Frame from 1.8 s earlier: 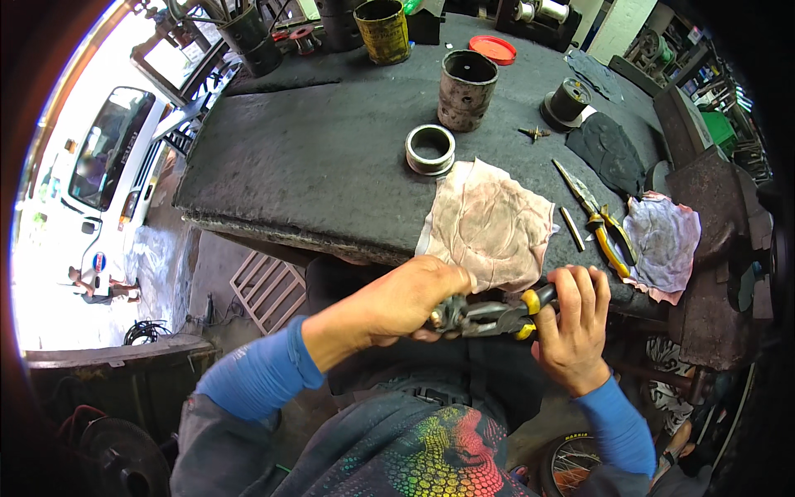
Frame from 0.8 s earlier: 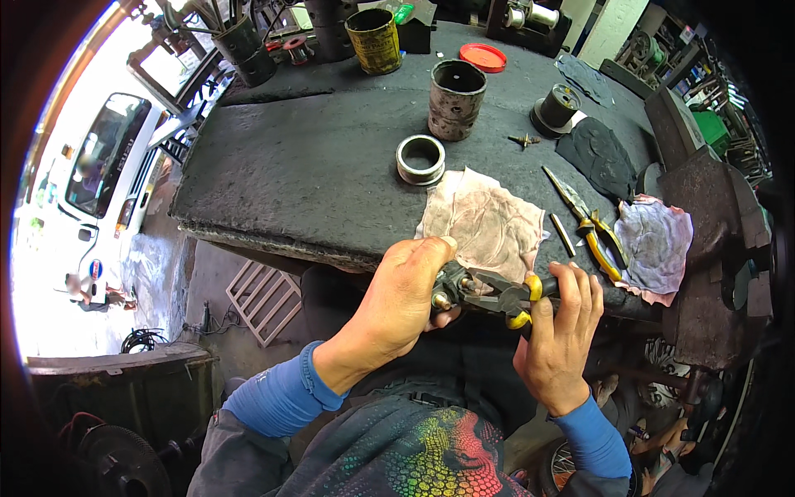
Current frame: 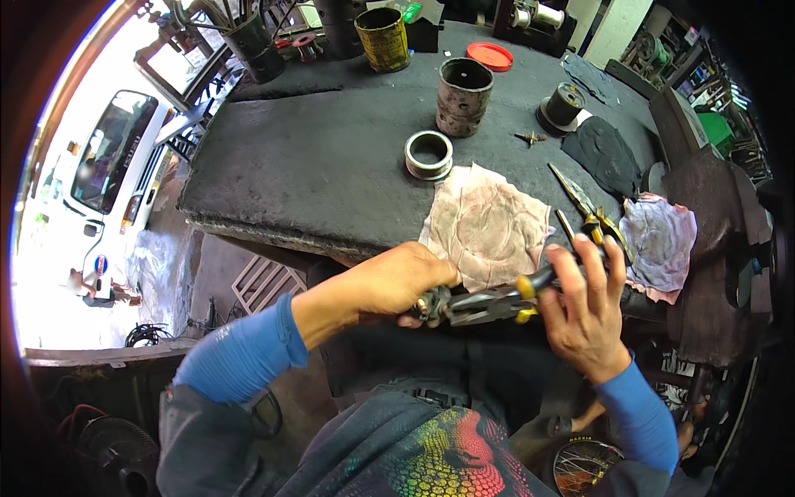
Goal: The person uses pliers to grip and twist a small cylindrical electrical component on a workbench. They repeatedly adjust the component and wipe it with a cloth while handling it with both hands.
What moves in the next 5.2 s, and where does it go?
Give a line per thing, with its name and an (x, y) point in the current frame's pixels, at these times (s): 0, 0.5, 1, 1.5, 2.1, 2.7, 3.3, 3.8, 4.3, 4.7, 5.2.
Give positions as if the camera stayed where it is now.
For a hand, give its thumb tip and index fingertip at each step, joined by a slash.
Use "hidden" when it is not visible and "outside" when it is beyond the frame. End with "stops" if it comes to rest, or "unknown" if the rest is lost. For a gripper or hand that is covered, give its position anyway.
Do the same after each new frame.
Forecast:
black cylindrical electrical component with copper terminals: (432, 306) (447, 275) (449, 284) (429, 316) (428, 266) (459, 272) (461, 277) (450, 274) (454, 257) (464, 273) (452, 265)
combination pliers with yellow and black handles: (519, 298) (520, 292) (520, 294) (506, 302) (478, 368) (465, 376) (463, 368) (463, 352) (454, 351) (463, 358) (457, 341)
left hand: (453, 272)/(446, 309) (447, 228)/(469, 267) (452, 241)/(470, 274) (455, 287)/(440, 316) (452, 230)/(431, 252) (469, 243)/(451, 256) (460, 255)/(450, 263) (479, 250)/(446, 259) (468, 231)/(443, 243) (469, 246)/(450, 254) (479, 244)/(447, 254)
right hand: (545, 294)/(547, 285) (545, 318)/(545, 286) (541, 305)/(546, 297) (538, 288)/(545, 284) (485, 422)/(461, 418) (498, 441)/(446, 436) (498, 432)/(446, 429) (451, 409)/(433, 389) (457, 423)/(421, 391) (491, 430)/(437, 417) (449, 403)/(434, 387)

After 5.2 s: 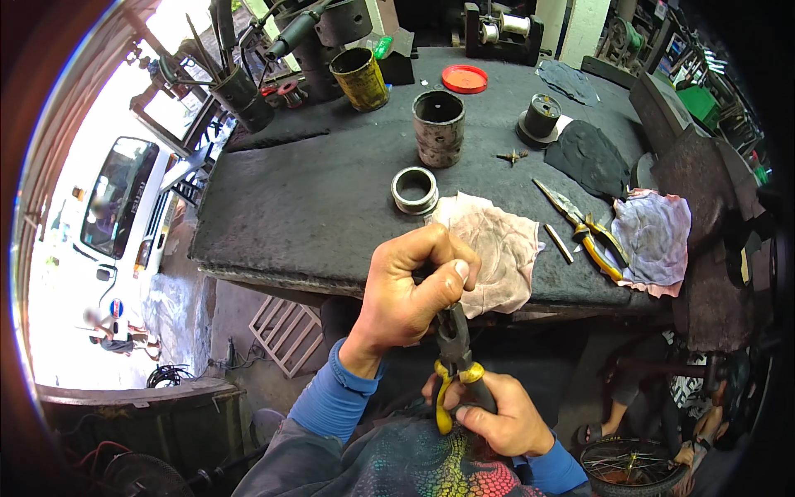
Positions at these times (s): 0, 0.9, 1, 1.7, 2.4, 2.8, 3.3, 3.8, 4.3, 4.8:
black cylindrical electrical component with copper terminals: (442, 296) (449, 301) (450, 303) (434, 277) (472, 292) stops
combination pliers with yellow and black handles: (457, 364) (462, 381) (463, 382) (573, 304) (606, 233) stops
left hand: (465, 274)/(437, 286) (452, 278)/(439, 287) (453, 280)/(438, 288) (436, 237)/(432, 261) (483, 279)/(467, 286) (487, 283)/(468, 288) (483, 281)/(467, 287) (484, 283)/(467, 288) (487, 279)/(469, 284) (486, 279)/(473, 287)
right hand: (456, 422)/(442, 408) (488, 444)/(460, 437) (487, 443)/(463, 433) (563, 342)/(577, 321) (488, 308)/(495, 292) (486, 312)/(492, 298) stops

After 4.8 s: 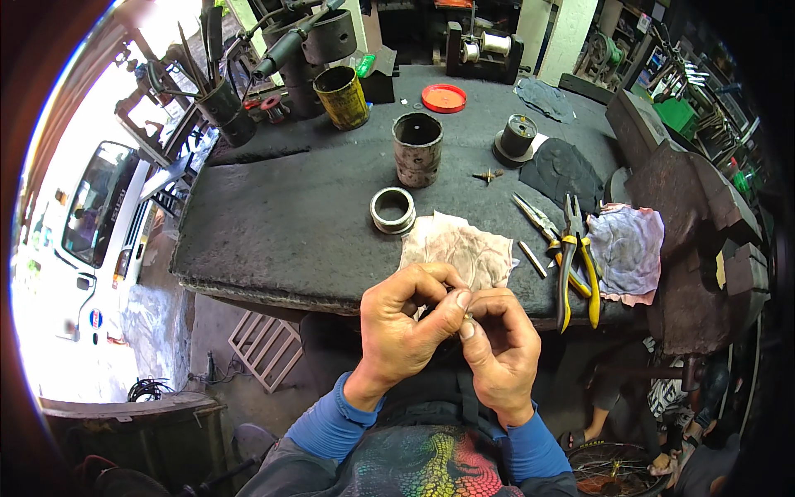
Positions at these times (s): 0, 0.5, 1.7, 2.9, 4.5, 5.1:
black cylindrical electrical component with copper terminals: (447, 311) (450, 311) (457, 297) (427, 308) (443, 313) (442, 310)
left hand: (460, 296)/(447, 304) (460, 296)/(448, 304) (472, 293)/(457, 299) (446, 288)/(438, 295) (449, 292)/(439, 302) (446, 283)/(436, 296)
right hand: (458, 329)/(468, 313) (465, 322)/(474, 309) (479, 316)/(482, 295) (459, 316)/(467, 301) (461, 321)/(465, 310) (452, 327)/(464, 308)

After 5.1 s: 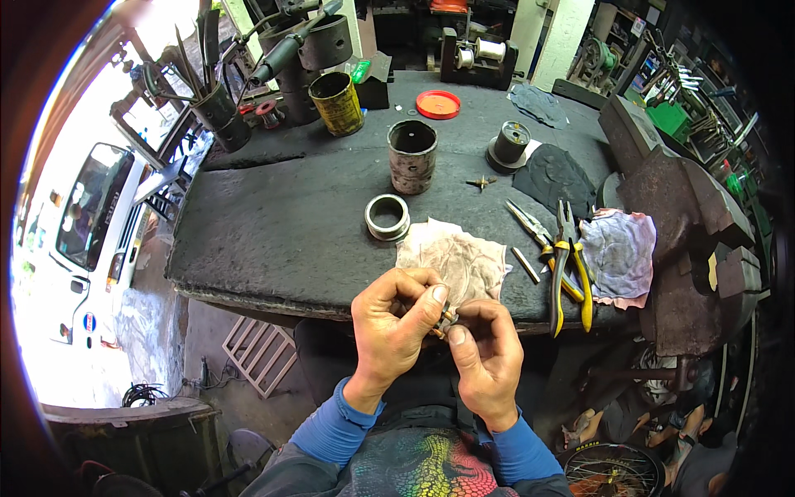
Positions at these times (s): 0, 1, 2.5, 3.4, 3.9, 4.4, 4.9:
black cylindrical electrical component with copper terminals: (437, 317) (417, 275) (403, 265) (412, 275) (430, 271) (422, 277) (415, 286)
combination pliers with yellow and black handles: (569, 253) (569, 247) (481, 343) (467, 325) (474, 323) (469, 324) (459, 329)
left hand: (441, 291)/(432, 303) (383, 255)/(417, 260) (378, 257)/(402, 224) (406, 301)/(409, 239) (431, 293)/(428, 241) (409, 245)/(432, 251) (394, 240)/(424, 273)
right hand: (448, 334)/(459, 314) (549, 280)/(575, 272) (457, 389)/(465, 364) (459, 374)/(471, 331) (462, 369)/(476, 332) (468, 368)/(480, 330) (456, 373)/(468, 338)

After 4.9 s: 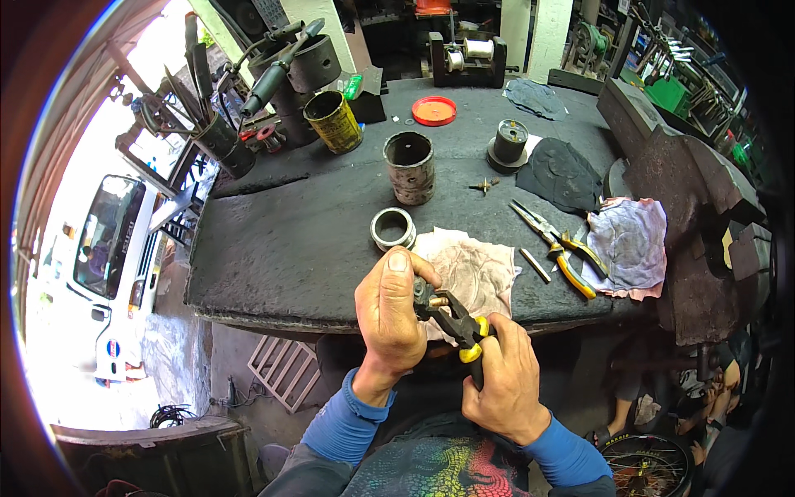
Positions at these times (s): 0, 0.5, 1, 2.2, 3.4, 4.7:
black cylindrical electrical component with copper terminals: (420, 298) (420, 300) (427, 313) (435, 303) (434, 311) (412, 289)
combination pliers with yellow and black handles: (470, 335) (491, 333) (487, 345) (491, 339) (482, 337) (549, 349)
left hand: (393, 255)/(429, 284) (388, 245)/(433, 278) (421, 255)/(448, 300) (407, 247)/(442, 278) (401, 262)/(432, 287) (395, 239)/(429, 268)
right hand: (472, 378)/(481, 343) (488, 373)/(496, 336) (499, 380)/(501, 343) (496, 378)/(502, 344) (492, 373)/(497, 339) (528, 397)/(523, 387)

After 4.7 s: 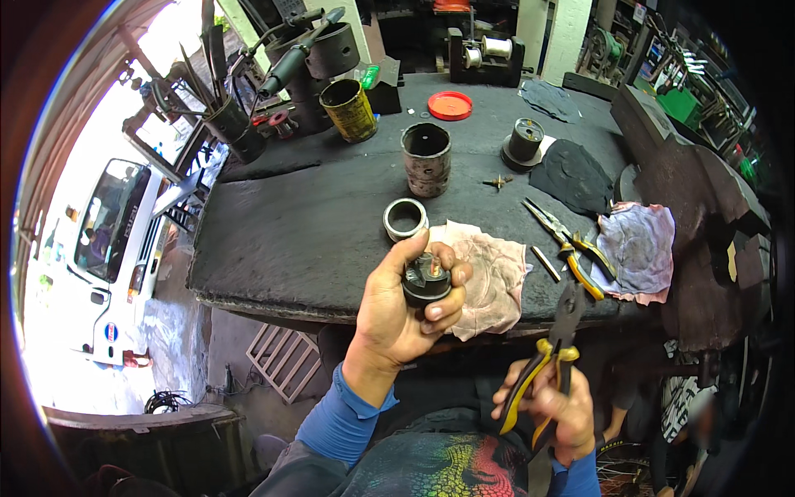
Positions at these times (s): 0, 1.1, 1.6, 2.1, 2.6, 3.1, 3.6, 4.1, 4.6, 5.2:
black cylindrical electrical component with copper terminals: (426, 280) (452, 326) (459, 338) (442, 329) (433, 315) (429, 329) (450, 336) (445, 344) (445, 337) (429, 316)
combination pliers with yellow and black handles: (558, 347) (496, 360) (489, 374) (487, 373) (485, 397) (514, 371) (518, 361) (497, 316) (501, 309) (525, 354)
left hand: (410, 229)/(445, 259) (446, 260)/(473, 313) (463, 279)/(474, 326) (446, 272)/(462, 316) (432, 269)/(449, 285) (465, 310)/(449, 312) (461, 312)/(449, 316) (471, 345)/(453, 323) (468, 346)/(444, 325) (429, 283)/(436, 303)
right hand: (536, 394)/(530, 384) (498, 405)/(501, 360) (486, 413)/(494, 373) (487, 415)/(491, 381) (488, 461)/(457, 437) (489, 427)/(476, 405) (478, 402)/(480, 378) (459, 362)/(459, 354) (460, 356)/(466, 356) (531, 376)/(534, 347)

